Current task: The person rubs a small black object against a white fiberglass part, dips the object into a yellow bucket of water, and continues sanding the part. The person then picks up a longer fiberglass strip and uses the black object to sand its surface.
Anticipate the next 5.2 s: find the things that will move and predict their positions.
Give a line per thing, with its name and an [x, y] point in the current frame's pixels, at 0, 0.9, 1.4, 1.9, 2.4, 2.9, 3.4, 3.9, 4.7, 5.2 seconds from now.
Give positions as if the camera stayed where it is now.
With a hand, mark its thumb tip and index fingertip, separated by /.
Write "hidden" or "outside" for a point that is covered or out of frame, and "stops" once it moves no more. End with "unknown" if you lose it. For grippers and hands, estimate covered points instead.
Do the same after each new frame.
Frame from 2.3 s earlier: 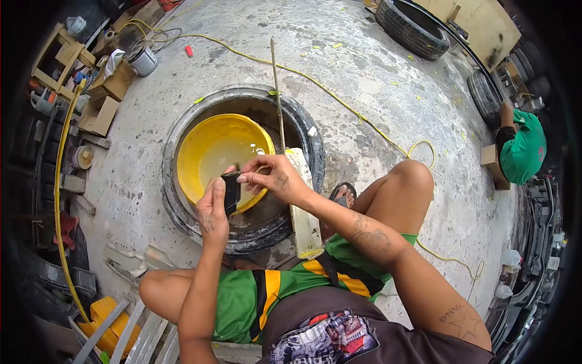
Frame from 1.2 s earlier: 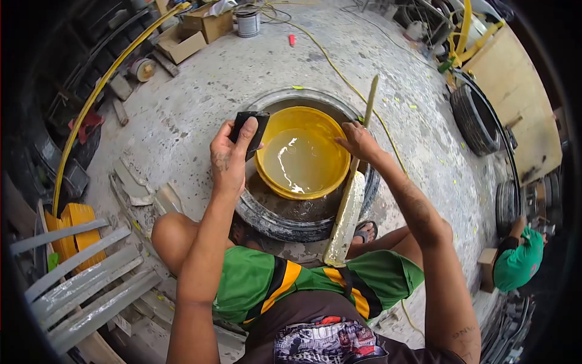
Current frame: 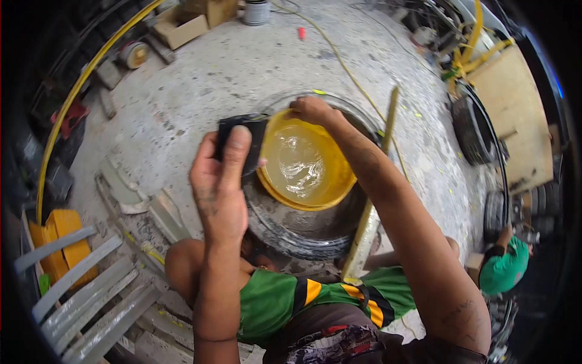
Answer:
black sandpaper block: [244, 143] [273, 151] [257, 135] [288, 139] [224, 199] [284, 187] [347, 232] [333, 236] [323, 159] [315, 168]
white fiberglass part with long strip: [371, 214] [370, 215] [441, 95] [431, 151] [376, 205] [349, 235] [353, 238] [356, 241] [335, 223] [343, 223]
left hand: [232, 131]/[244, 128] [268, 132]/[271, 133] [247, 111]/[252, 111] [289, 119]/[287, 120] [225, 187]/[220, 187] [296, 185]/[283, 184] [354, 234]/[346, 223] [341, 241]/[331, 231] [334, 167]/[320, 157] [316, 177]/[312, 167]
right hand: [286, 121]/[290, 111] [371, 217]/[375, 194] [455, 111]/[455, 121] [461, 135]/[442, 128] [381, 209]/[359, 194] [339, 239]/[323, 232] [338, 244]/[321, 255] [399, 228]/[401, 230] [395, 209]/[382, 214] [389, 217]/[387, 217]

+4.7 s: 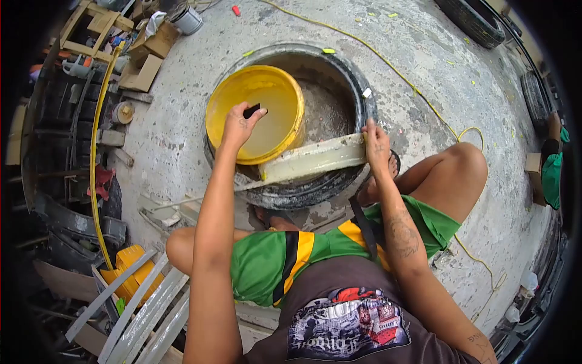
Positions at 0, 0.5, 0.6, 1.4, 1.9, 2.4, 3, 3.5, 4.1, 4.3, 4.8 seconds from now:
black sandpaper block: [252, 111] [259, 121] [251, 117] [306, 176] [307, 178] [293, 168] [280, 199] [308, 214] stops
white fiberglass part with long strip: [305, 162] [307, 160] [311, 160] [322, 177] [323, 175] [301, 190] [300, 191] [293, 196] [293, 196] [290, 196] [297, 194]
small white soap piece: [366, 92] [366, 92] [366, 92] [366, 92] [367, 92] [321, 180] [322, 178] hidden hidden hidden hidden
left hand: [263, 112]/[252, 110] [263, 128]/[258, 120] [259, 124]/[253, 118] [308, 185]/[306, 167] [304, 188]/[310, 167] [302, 167]/[296, 155] [292, 201]/[285, 190] [312, 221]/[305, 208] stops
right hand: [368, 120]/[363, 133] [362, 133]/[366, 133] [367, 132]/[371, 131] [352, 148]/[357, 142] [363, 95]/[367, 85] [320, 183]/[320, 171] [323, 184]/[327, 178] [306, 191]/[306, 186] [305, 193]/[299, 188] [307, 198]/[299, 196] [315, 189]/[310, 190]

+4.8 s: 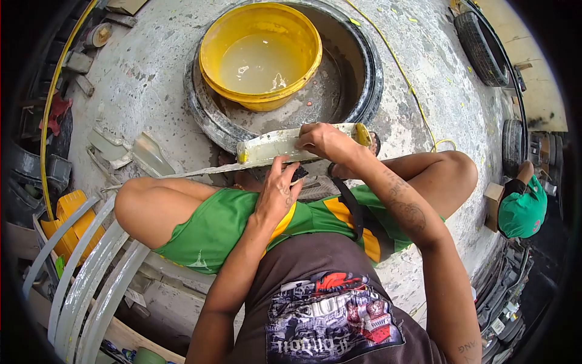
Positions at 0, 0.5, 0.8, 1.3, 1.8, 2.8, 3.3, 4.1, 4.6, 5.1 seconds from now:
black sandpaper block: [298, 173] [298, 173] [312, 179] [317, 178] [318, 176] [318, 178] [318, 176] [297, 129] [293, 136] [309, 129]
white fiberglass part with long strip: [289, 147] [286, 147] [285, 149] [282, 155] [285, 156] [304, 147] [302, 147] [315, 126] [320, 125] [328, 122]
left hand: [301, 182]/[296, 165] [300, 182]/[295, 165] [311, 191]/[311, 171] [314, 190]/[318, 168] [317, 189]/[318, 169] [317, 188]/[320, 167] [318, 188]/[321, 167] [300, 138]/[302, 115] [286, 142]/[304, 124] [298, 134]/[319, 119]
right hand: [310, 147]/[303, 147] [304, 145]/[300, 140] [305, 149]/[301, 145] [265, 162]/[262, 157] [270, 158]/[263, 154] [378, 94]/[382, 89] [381, 94]/[384, 101] [371, 99]/[363, 100] [380, 108]/[360, 99] [371, 108]/[358, 99]

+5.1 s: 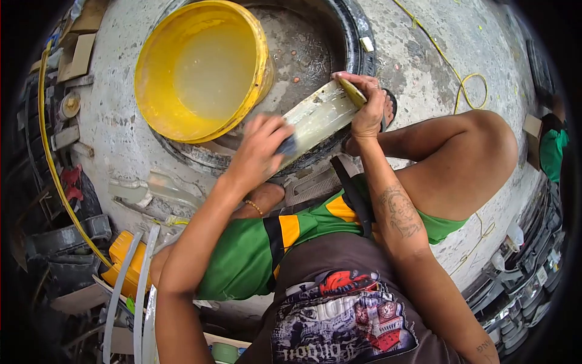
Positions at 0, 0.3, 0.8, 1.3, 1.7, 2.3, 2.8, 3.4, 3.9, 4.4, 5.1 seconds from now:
black sandpaper block: [286, 145] [268, 158] [310, 126] [328, 114] [304, 131] [268, 159] [268, 159] [311, 123] [270, 132] [242, 175] [258, 165]
white fiberglass part with long strip: [309, 122] [301, 128] [324, 114] [318, 130] [316, 120] [301, 128] [303, 128] [322, 114] [303, 127] [287, 138] [298, 131]
left hand: [275, 153]/[293, 128] [266, 159]/[281, 137] [303, 130]/[321, 108] [309, 127]/[328, 106] [286, 145]/[306, 121] [267, 160]/[280, 140] [268, 160]/[282, 137] [292, 139]/[310, 116] [274, 149]/[273, 122] [234, 185]/[244, 160] [243, 176]/[258, 153]
right hand: [361, 85]/[340, 75] [367, 85]/[341, 75] [365, 85]/[340, 73] [370, 80]/[339, 75] [375, 75]/[339, 75] [371, 74]/[339, 75] stops

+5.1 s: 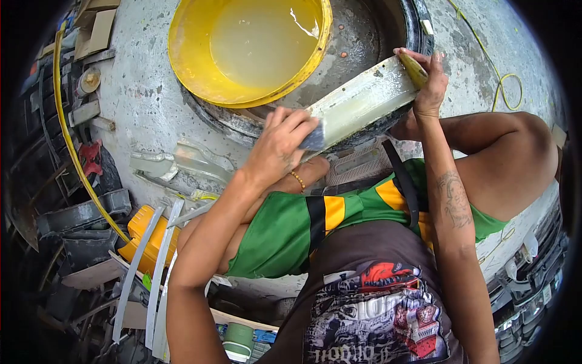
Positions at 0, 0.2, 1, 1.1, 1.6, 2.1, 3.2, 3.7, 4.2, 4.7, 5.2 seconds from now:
black sandpaper block: [313, 137] [303, 144] [334, 122] [318, 135] [293, 151] [301, 146] [388, 92] [389, 92] [373, 102] [342, 120] [342, 119]
white fiberglass part with long strip: [355, 106] [350, 106] [364, 100] [355, 105] [371, 103] [354, 105] [382, 100] [393, 94] [386, 89] [368, 96] [369, 94]
left hand: [294, 148]/[314, 124] [294, 147]/[314, 125] [312, 139]/[330, 116] [301, 148]/[317, 126] [288, 148]/[303, 130] [294, 152]/[312, 124] [367, 105]/[384, 87] [368, 105]/[386, 85] [360, 112]/[373, 95] [332, 127]/[348, 106] [340, 120]/[358, 99]

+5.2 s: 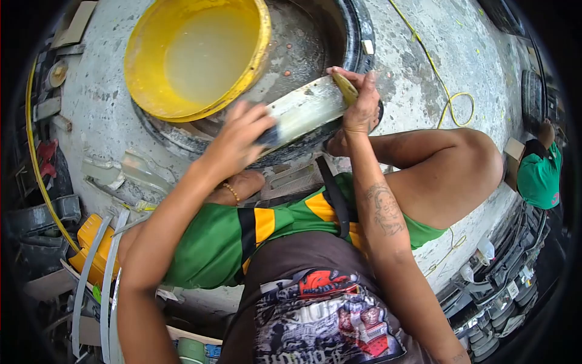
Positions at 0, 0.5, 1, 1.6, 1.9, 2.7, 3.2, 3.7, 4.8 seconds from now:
black sandpaper block: [267, 136] [260, 140] [222, 63] [214, 51] [170, 90] [273, 136] [259, 142] [267, 148] [266, 140]
white fiberglass part with long strip: [296, 112] [295, 112] [264, 128] [260, 130] [259, 139] [306, 122] [290, 145] [250, 182] [250, 182]
left hand: [267, 137]/[284, 116] [258, 145]/[271, 124] [232, 52]/[228, 53] [219, 59]/[217, 53] [154, 71]/[181, 66] [258, 118]/[278, 116] [241, 125]/[265, 120] [235, 124]/[268, 127] [265, 144]/[246, 107]
right hand: [374, 73]/[335, 71] [377, 75]/[335, 71] [376, 73]/[335, 70] [369, 70]/[335, 70] [360, 68]/[336, 67] [366, 73]/[367, 65] [386, 69]/[394, 63] [281, 144]/[289, 125] [293, 151]/[292, 126]

